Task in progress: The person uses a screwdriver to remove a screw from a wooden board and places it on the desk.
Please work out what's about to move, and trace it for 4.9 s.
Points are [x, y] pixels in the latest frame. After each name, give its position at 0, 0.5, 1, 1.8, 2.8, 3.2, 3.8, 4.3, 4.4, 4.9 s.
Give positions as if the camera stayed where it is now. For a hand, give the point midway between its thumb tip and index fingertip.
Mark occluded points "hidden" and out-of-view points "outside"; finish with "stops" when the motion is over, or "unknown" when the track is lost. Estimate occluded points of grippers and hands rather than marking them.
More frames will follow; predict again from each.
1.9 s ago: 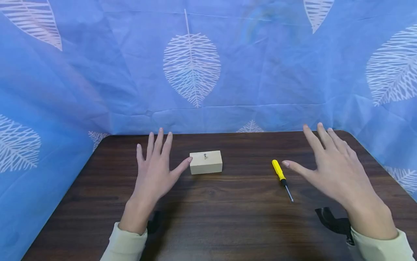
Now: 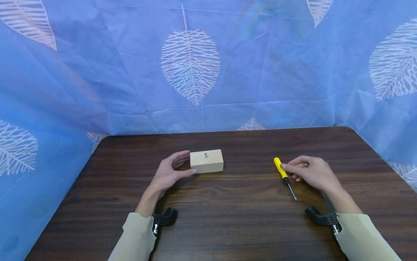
yellow-handled screwdriver: [284, 176] [283, 173] [288, 160] [246, 138] [211, 136] [204, 133] stops
right hand: [289, 167] [285, 169] [296, 156] [253, 135] [214, 132] [207, 134] [203, 135] [204, 135] [204, 136] [202, 133]

